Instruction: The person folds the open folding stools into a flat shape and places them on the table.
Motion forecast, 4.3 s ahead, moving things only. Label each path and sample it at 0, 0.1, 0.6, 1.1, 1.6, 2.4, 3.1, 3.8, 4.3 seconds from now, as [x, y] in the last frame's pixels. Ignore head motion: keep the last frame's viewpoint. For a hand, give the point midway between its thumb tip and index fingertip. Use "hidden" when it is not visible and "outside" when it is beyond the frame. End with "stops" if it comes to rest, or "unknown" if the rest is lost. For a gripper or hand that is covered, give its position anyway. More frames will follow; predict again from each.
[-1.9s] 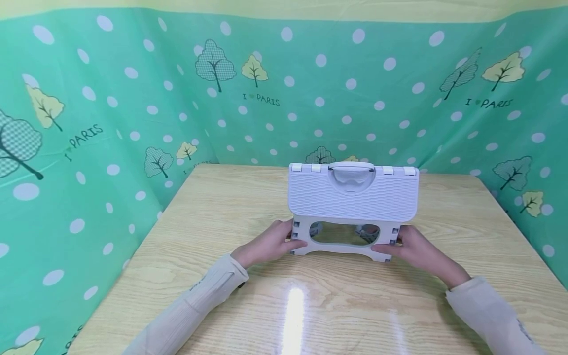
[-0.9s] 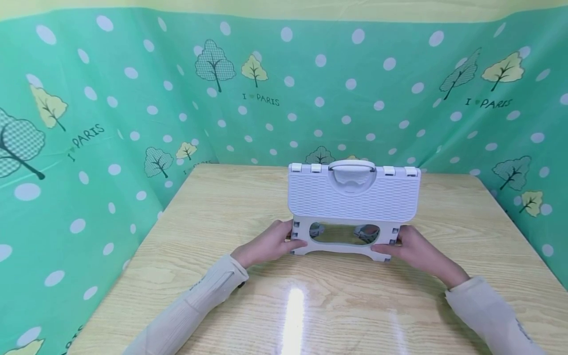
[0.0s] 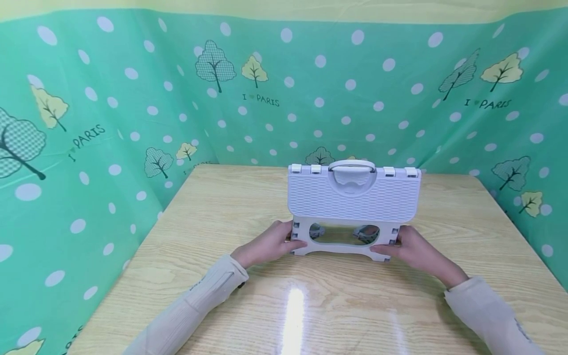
right hand: [372, 247] [372, 246] [372, 245] [371, 245] [372, 245] [370, 243] [370, 242] [378, 236] [376, 236]

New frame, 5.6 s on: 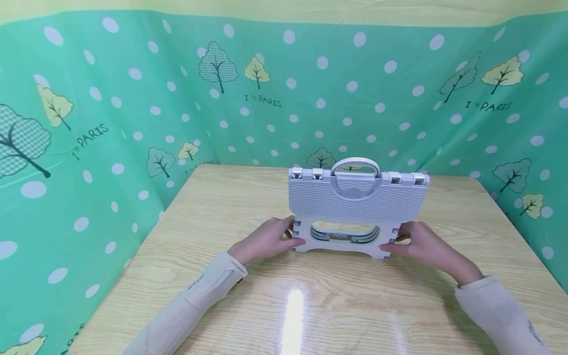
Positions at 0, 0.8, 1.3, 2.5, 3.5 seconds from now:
white plastic folding stool: [353, 209] [354, 208] [353, 208] [348, 203] [344, 219]
left hand: [303, 233] [302, 234] [303, 233] [301, 245] [299, 265]
right hand: [377, 238] [378, 236] [378, 238] [380, 245] [384, 264]

